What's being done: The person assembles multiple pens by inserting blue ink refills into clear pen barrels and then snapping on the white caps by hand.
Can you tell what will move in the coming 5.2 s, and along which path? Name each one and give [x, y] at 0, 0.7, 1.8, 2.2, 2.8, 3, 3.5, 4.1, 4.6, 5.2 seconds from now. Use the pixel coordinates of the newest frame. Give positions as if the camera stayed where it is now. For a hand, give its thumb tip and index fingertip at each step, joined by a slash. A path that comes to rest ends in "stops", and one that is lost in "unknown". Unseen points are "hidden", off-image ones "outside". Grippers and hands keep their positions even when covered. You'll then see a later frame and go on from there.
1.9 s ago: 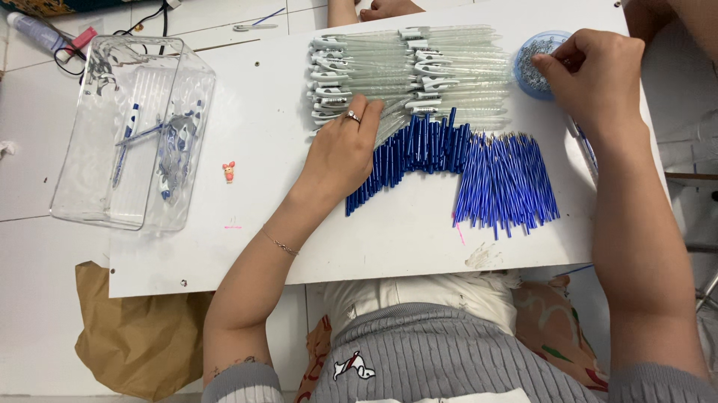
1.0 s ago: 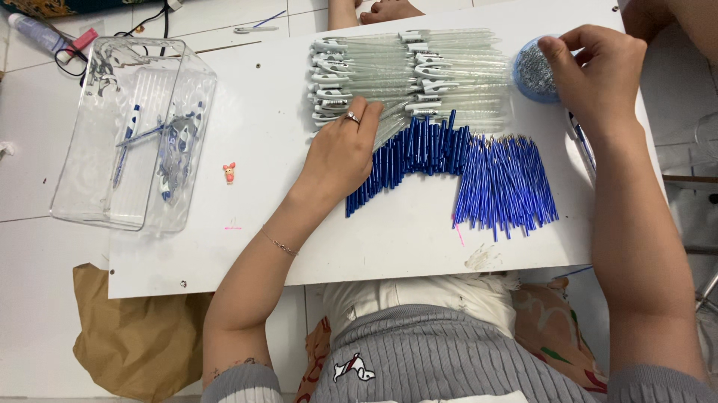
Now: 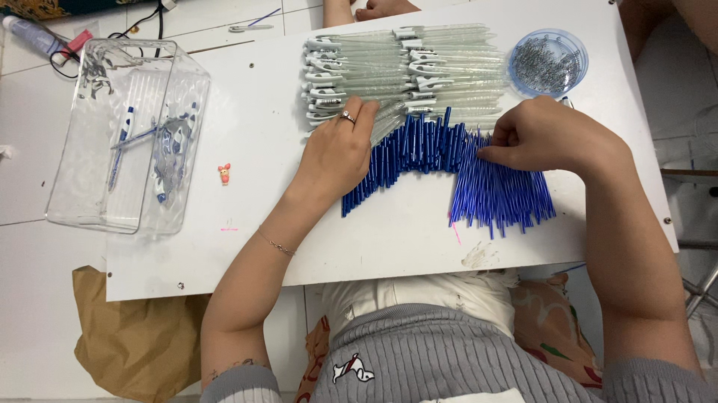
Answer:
clear pen barrel with white clip: hidden hidden [427, 214] [427, 214] [427, 211] [426, 208] [410, 173] [328, 102] [345, 109] [411, 127]
thin blue ink refill: hidden [484, 177] [445, 156] [446, 155] [443, 156] [442, 145] [468, 90] [423, 141] [400, 129] [415, 127]
left hand: [352, 134]/[373, 109] [369, 130]/[376, 110] [443, 219]/[439, 193] [442, 219]/[436, 195] [441, 213]/[433, 193] [439, 207]/[433, 190] [433, 186]/[439, 145] [318, 97]/[313, 79] [338, 106]/[336, 89] [404, 134]/[407, 125]
right hand: [484, 155]/[512, 158] [492, 143]/[512, 156] [473, 102]/[447, 90] [468, 107]/[443, 102] [451, 126]/[428, 126] [446, 139]/[428, 98] [465, 102]/[448, 97] [433, 144]/[430, 142] [437, 131]/[429, 131] [454, 124]/[447, 113]

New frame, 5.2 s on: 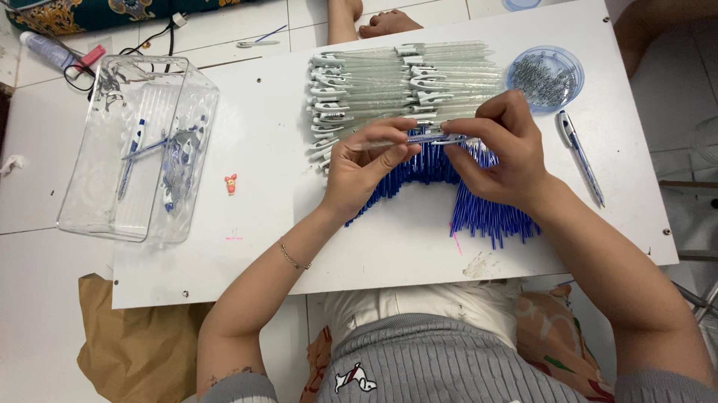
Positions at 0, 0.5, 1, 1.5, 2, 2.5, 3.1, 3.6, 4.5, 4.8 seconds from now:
clear pen barrel with white clip: [411, 139] [439, 125] [395, 125] [412, 124] [419, 137] [427, 143] [422, 141] [114, 95] [169, 138] [169, 138]
thin blue ink refill: [415, 139] [434, 129] [395, 125] [407, 130] [413, 140] [421, 147] [415, 144] [115, 95] hidden hidden
dark blue pen plunger tube: hidden hidden hidden [488, 101] [503, 90] [472, 118] [456, 130] [111, 69] [166, 118] [166, 118]
left hand: [404, 146]/[407, 137] [409, 156]/[423, 129] [391, 136]/[403, 109] [396, 144]/[413, 125] [401, 151]/[422, 132] [407, 155]/[430, 137] [394, 145]/[425, 135] [161, 139]/[109, 117] [349, 142]/[345, 135] [356, 153]/[350, 140]
right hand: [452, 136]/[446, 126] [509, 103]/[525, 59] [442, 123]/[461, 131] [500, 76]/[497, 72] [528, 81]/[541, 74] [483, 113]/[495, 108] [470, 123]/[471, 117] [442, 142]/[436, 140] [427, 161]/[410, 135] [425, 163]/[414, 144]

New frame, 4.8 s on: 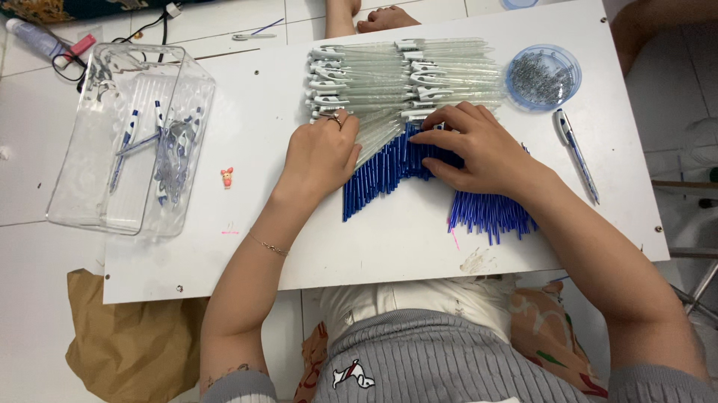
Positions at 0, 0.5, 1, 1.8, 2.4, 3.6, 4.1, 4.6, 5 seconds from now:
clear pen barrel with white clip: hidden hidden hidden hidden [496, 216] [492, 216] [493, 216] [494, 215] [498, 202]
left hand: [353, 149]/[347, 136] [336, 136]/[345, 137] [320, 134]/[346, 127] [476, 208]/[487, 214] [502, 204]/[485, 205] [503, 200]/[484, 205] [503, 197]/[484, 206] [494, 197]/[489, 202] [488, 187]/[491, 185]
right hand: [423, 159]/[413, 140] [528, 80]/[526, 60] [544, 74]/[546, 73] [544, 69]/[555, 77] [500, 95]/[509, 91] [479, 151]/[476, 146] [479, 141]/[479, 146] [482, 155]/[480, 153] [481, 176]/[477, 173]

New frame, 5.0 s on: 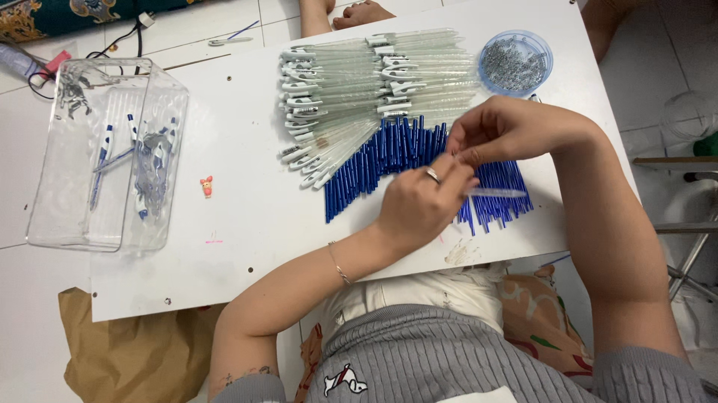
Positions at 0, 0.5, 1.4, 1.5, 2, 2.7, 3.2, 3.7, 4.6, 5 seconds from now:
clear pen barrel with white clip: [476, 191] [391, 107] [344, 96] [343, 98] [341, 105] [387, 113] [395, 123] [354, 85] [378, 106] [370, 112]
thin blue ink refill: [462, 188] [468, 105] [423, 133] [424, 133] [417, 133] [447, 116] [486, 99] [441, 102] [360, 107] [357, 117]
left hand: [464, 178]/[467, 175] [396, 115]/[415, 101] [354, 101]/[365, 94] [352, 100]/[363, 93] [347, 103]/[357, 101] [408, 112]/[423, 103] [406, 119]/[423, 112] [342, 83]/[358, 76] [395, 106]/[408, 90] [396, 112]/[396, 103]
right hand: [458, 167]/[454, 164] [469, 86]/[459, 68] [412, 137]/[410, 123] [412, 135]/[410, 124] [415, 127]/[410, 127] [439, 127]/[434, 133] [434, 187]/[430, 193] [408, 161]/[410, 118] [412, 126]/[431, 135] [466, 68]/[464, 50]

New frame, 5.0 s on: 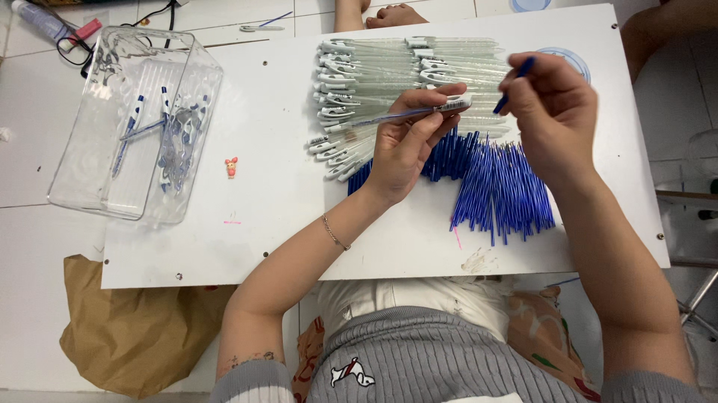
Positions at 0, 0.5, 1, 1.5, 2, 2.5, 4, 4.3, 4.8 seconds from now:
clear pen barrel with white clip: [413, 113] [411, 125] [412, 130] [409, 141] [411, 138] [407, 131] [403, 125] [420, 108] [429, 105]
thin blue ink refill: [399, 116] [397, 128] [397, 134] [396, 145] [397, 140] [394, 132] [389, 125] [405, 108] [416, 104]
dark blue pen plunger tube: [513, 86] [514, 92] [500, 106] [482, 122] [477, 124] [461, 123] [444, 125] [458, 108] [464, 105]
left hand: [438, 116]/[441, 106] [441, 117]/[439, 121] [445, 126]/[435, 141] [448, 135]/[432, 159] [448, 132]/[432, 151] [443, 128]/[424, 143] [446, 133]/[425, 134] [426, 105]/[438, 89] [421, 94]/[437, 98]
right hand: [512, 80]/[512, 63] [517, 89]/[526, 77] [504, 104]/[513, 102] [488, 116]/[497, 119] [488, 118]/[501, 124] [481, 114]/[492, 126] [470, 115]/[471, 133] [490, 95]/[491, 116] [497, 93]/[498, 109]

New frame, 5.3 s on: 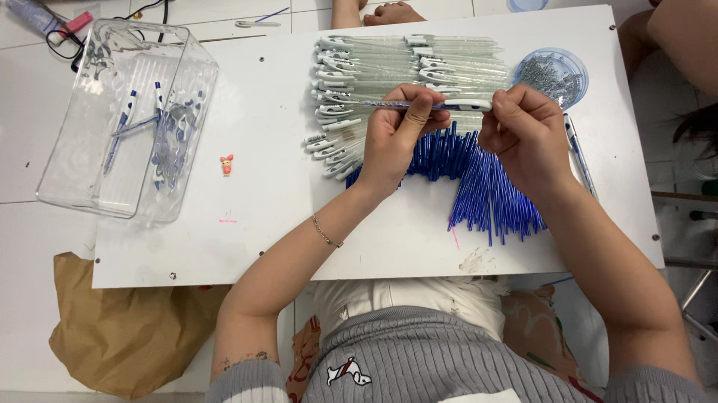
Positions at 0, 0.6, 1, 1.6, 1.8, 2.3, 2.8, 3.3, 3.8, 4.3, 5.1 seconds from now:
clear pen barrel with white clip: [427, 105] [425, 103] [426, 102] [47, 39] [80, 70] [146, 131] stops
thin blue ink refill: [414, 104] [412, 103] [413, 102] [273, 119] [232, 124] [142, 135] stops
dark blue pen plunger tube: [463, 106] [461, 104] [460, 101] [33, 28] [79, 59] [164, 116] stops
clear pen barrel with white clip: hidden hidden hidden hidden hidden hidden hidden hidden hidden [471, 250] [477, 273]
left hand: [424, 96]/[438, 98] [423, 91]/[436, 95] [421, 92]/[435, 93] [95, 104]/[48, 48] [131, 122]/[113, 94] [342, 135]/[341, 133] [322, 141]/[334, 140] [318, 146]/[332, 149] [329, 138]/[328, 131] [471, 224]/[486, 226] [484, 262]/[501, 249]
right hand: [500, 91]/[499, 117] [494, 94]/[493, 113] [490, 99]/[490, 99] [453, 143]/[432, 133] [443, 157]/[426, 135] [539, 111]/[536, 106] [530, 135]/[536, 139] [525, 128]/[523, 119] [507, 123]/[500, 126] [499, 129]/[491, 130] [497, 160]/[498, 165]

